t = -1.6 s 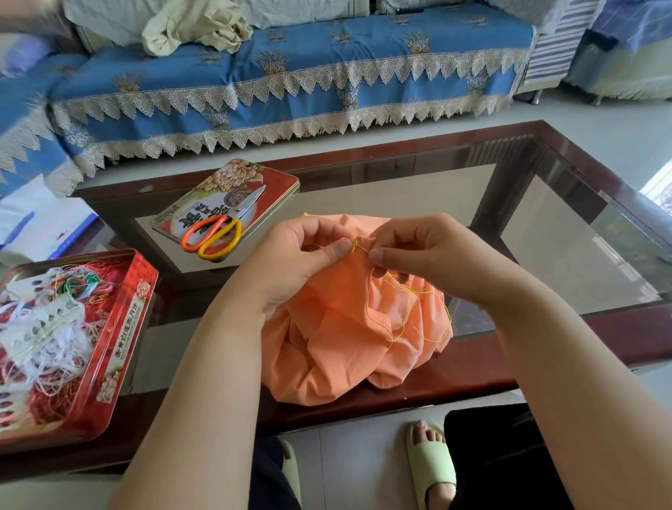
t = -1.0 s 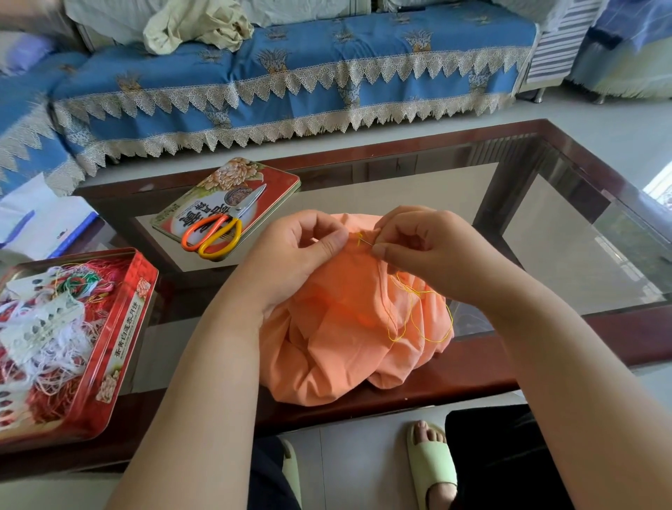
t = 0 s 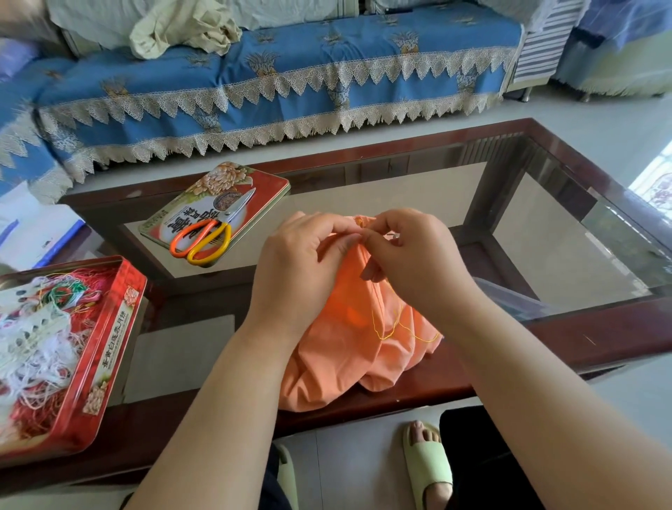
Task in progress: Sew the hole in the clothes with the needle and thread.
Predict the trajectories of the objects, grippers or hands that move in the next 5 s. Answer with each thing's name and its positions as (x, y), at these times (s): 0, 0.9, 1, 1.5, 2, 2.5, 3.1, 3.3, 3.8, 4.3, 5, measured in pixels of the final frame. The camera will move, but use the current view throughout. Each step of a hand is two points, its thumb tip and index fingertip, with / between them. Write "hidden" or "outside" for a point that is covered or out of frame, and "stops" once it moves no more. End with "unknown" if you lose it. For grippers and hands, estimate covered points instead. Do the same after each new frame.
sewing needle with yellow thread: (362, 233) (351, 228) (350, 223) (351, 231) (355, 228) (373, 228) (481, 155) (429, 220) (526, 135) (466, 148) (356, 218)
left hand: (353, 230)/(355, 225) (337, 224)/(341, 223) (338, 223)/(341, 220) (341, 223)/(341, 217) (350, 228)/(351, 223) (365, 233)/(368, 228) (358, 241)/(364, 237) (343, 234)/(347, 230) (361, 278)/(364, 275) (353, 244)/(357, 241) (331, 214)/(335, 214)
right hand: (363, 227)/(360, 241) (351, 235)/(351, 246) (351, 239)/(351, 248) (352, 241)/(353, 248) (358, 229)/(352, 257) (375, 202)/(377, 242) (465, 158)/(456, 171) (430, 217)/(436, 234) (517, 143)/(505, 166) (456, 162)/(443, 183) (371, 218)/(366, 227)

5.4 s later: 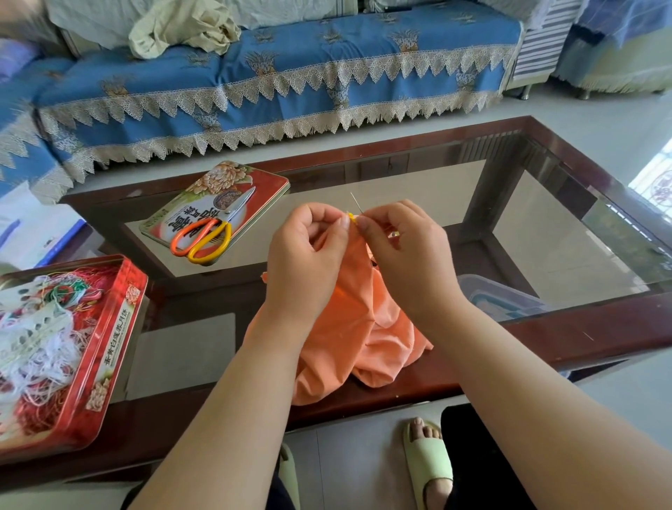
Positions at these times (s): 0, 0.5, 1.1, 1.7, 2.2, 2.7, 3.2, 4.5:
orange garment: (352, 318) (357, 315) (362, 316) (341, 314) (340, 313) (336, 322) (329, 324) (332, 288)
sewing needle with yellow thread: (356, 203) (378, 211) (462, 191) (511, 196) (456, 209) (334, 260) (340, 206) (413, 138)
left hand: (343, 215)/(343, 215) (370, 255)/(372, 253) (375, 281)/(373, 273) (283, 283)/(289, 284) (298, 303)/(300, 299) (329, 292)/(334, 285) (331, 286)/(337, 280) (265, 185)/(275, 184)
right hand: (361, 217)/(359, 221) (379, 210)/(374, 228) (464, 191)/(448, 184) (529, 194)/(513, 195) (451, 199)/(447, 209) (331, 246)/(329, 262) (343, 219)/(340, 239) (412, 134)/(401, 141)

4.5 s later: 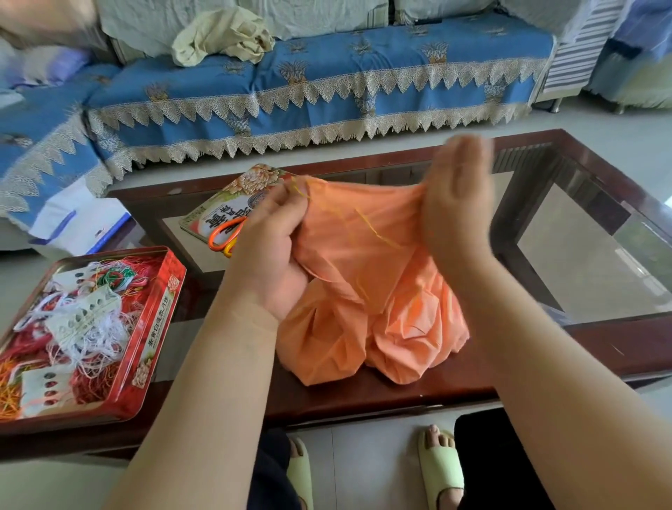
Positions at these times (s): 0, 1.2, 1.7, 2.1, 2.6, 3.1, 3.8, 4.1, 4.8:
orange garment: (368, 284) (365, 309) (359, 299) (356, 302) (351, 306) (347, 302) (354, 270) (358, 285) (343, 296)
sewing needle with yellow thread: (452, 147) (354, 242) (400, 157) (335, 200) (343, 239) (348, 225) (409, 114) (410, 153) (319, 191)
left hand: (313, 186)/(323, 185) (319, 225)/(315, 203) (267, 206)/(265, 206) (258, 194)/(267, 202) (223, 196)/(231, 200) (200, 170)/(210, 180) (196, 130)/(213, 145) (239, 174)/(250, 182) (250, 177)/(255, 179)
right hand: (451, 144)/(439, 150) (329, 239)/(335, 254) (401, 167)/(395, 176) (338, 210)/(335, 230) (345, 239)/(341, 247) (355, 242)/(355, 245) (416, 123)/(420, 135) (413, 166)/(406, 179) (315, 201)/(305, 231)

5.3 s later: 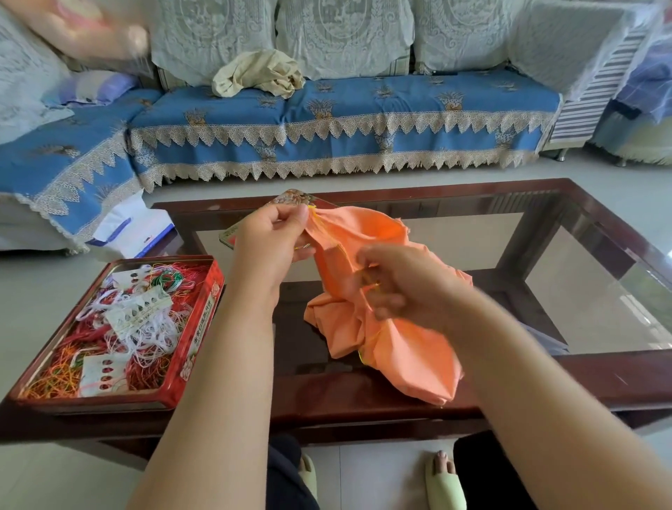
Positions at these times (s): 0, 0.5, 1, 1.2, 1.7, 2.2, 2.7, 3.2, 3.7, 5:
orange garment: (378, 310) (394, 304) (385, 305) (390, 307) (398, 311) (397, 311) (395, 310) (392, 311) (393, 310) (397, 310)
sewing needle with yellow thread: (362, 258) (419, 160) (397, 216) (389, 219) (408, 213) (411, 207) (413, 206) (403, 214) (403, 213) (418, 208)
left hand: (301, 207)/(309, 211) (317, 203)/(326, 217) (338, 208)/(343, 220) (341, 212)/(344, 222) (351, 216)/(353, 229) (350, 219)/(352, 234) (359, 238)/(366, 245) (360, 242)/(356, 246) (362, 244)/(362, 236) (370, 238)/(370, 241)
right hand: (360, 256)/(357, 268) (423, 159)/(418, 167) (370, 217)/(400, 233) (354, 254)/(392, 246) (350, 247)/(371, 227) (362, 249)/(400, 240) (369, 245)/(401, 242) (362, 260)/(400, 248) (364, 261)/(392, 250) (373, 250)/(412, 242)

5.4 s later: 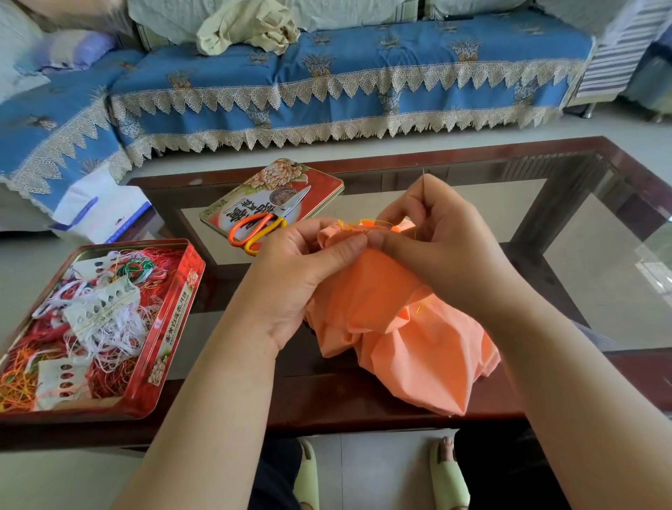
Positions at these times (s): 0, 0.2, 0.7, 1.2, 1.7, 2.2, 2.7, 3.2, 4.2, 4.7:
orange garment: (397, 318) (398, 316) (389, 323) (388, 322) (391, 322) (393, 321) (394, 322) (393, 327) (415, 322) (413, 323)
sewing needle with yellow thread: (423, 179) (434, 173) (358, 235) (358, 230) (364, 226) (362, 219) (362, 221) (366, 230) (468, 179) (436, 247)
left hand: (362, 242)/(364, 230) (362, 237)/(366, 235) (354, 223)/(355, 227) (359, 222)/(357, 224) (359, 224)/(360, 222) (351, 216)/(364, 217) (365, 242)/(374, 229) (369, 239)/(374, 235) (380, 294)/(391, 286) (359, 277)/(379, 300)
right hand: (365, 235)/(417, 225) (387, 196)/(407, 218) (355, 234)/(366, 251) (363, 229)/(365, 241) (369, 225)/(369, 236) (370, 221)/(370, 229) (373, 222)/(371, 206) (383, 239)/(377, 186) (459, 182)/(459, 196) (429, 248)/(443, 265)

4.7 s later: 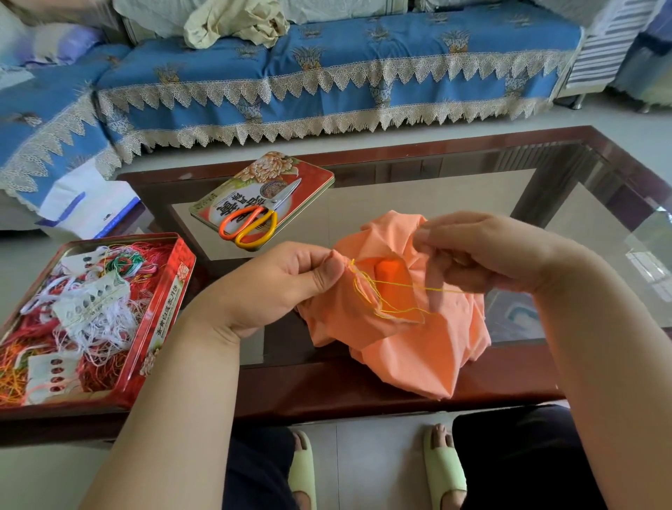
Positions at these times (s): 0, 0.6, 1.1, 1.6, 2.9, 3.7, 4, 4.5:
orange garment: (399, 307) (401, 306) (399, 308) (398, 304) (390, 303) (379, 304) stops
sewing needle with yellow thread: (422, 233) (537, 142) (545, 147) (469, 183) (451, 151) (377, 173) (354, 223) (352, 222)
left hand: (345, 263)/(365, 286) (353, 266)/(375, 286) (349, 271)/(371, 291) (345, 223)/(358, 258) (332, 203)/(350, 234) (356, 219)/(353, 216) (342, 213)/(342, 208) (332, 215)/(334, 206)
right hand: (415, 235)/(429, 251) (517, 153)/(522, 163) (529, 160)/(526, 171) (479, 176)/(467, 191) (454, 146)/(444, 163) (390, 191)/(382, 204) (361, 227)/(361, 235) (368, 231)/(362, 237)

